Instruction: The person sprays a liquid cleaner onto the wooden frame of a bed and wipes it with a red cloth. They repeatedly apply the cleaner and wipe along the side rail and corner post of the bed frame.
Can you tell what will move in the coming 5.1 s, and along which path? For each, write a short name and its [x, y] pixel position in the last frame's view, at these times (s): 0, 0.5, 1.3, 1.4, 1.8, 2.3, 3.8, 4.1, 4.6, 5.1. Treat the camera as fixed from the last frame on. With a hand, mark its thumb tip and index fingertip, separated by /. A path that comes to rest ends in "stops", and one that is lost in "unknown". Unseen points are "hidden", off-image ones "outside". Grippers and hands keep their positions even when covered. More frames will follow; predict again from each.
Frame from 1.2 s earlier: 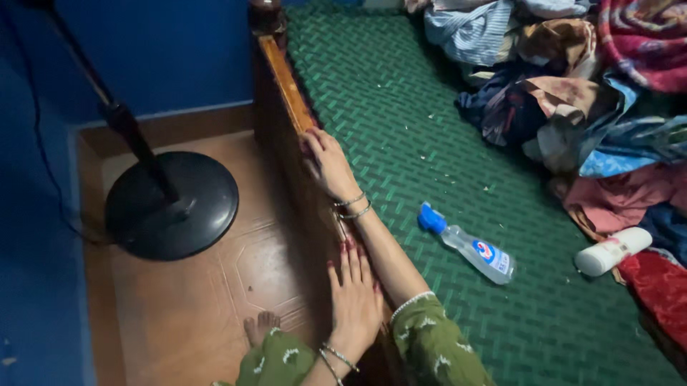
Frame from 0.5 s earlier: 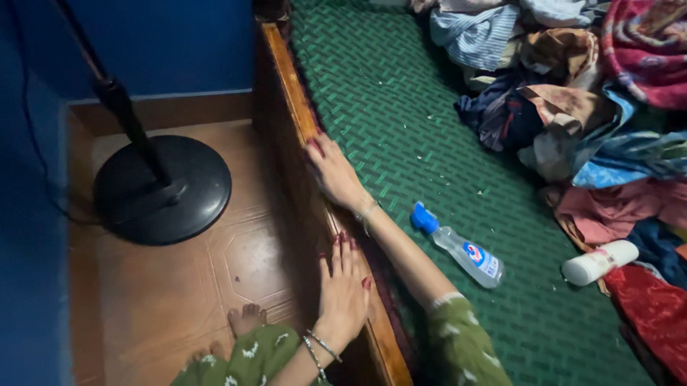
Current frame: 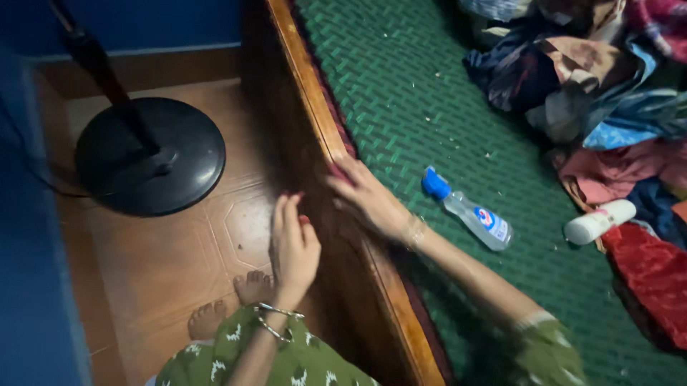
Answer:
small red cloth: [339, 173] [342, 167] [346, 160] [365, 203] hidden hidden hidden [275, 23] [302, 77] [293, 40]
left hand: [306, 221]/[299, 197] [302, 221]/[287, 202] [305, 218]/[290, 197] [315, 223]/[298, 193] [339, 226]/[308, 187] [368, 232]/[340, 197] [381, 223]/[351, 178] [368, 229]/[360, 187] [384, 219]/[354, 173] [368, 232]/[358, 188]
right hand: [340, 199]/[329, 177] [299, 147]/[298, 136] [322, 200]/[315, 188] [342, 247]/[330, 232] [309, 173]/[302, 156] [319, 185]/[317, 175] [308, 129]/[294, 114] [271, 30]/[276, 2] [302, 93]/[300, 76] [288, 52]/[290, 32]

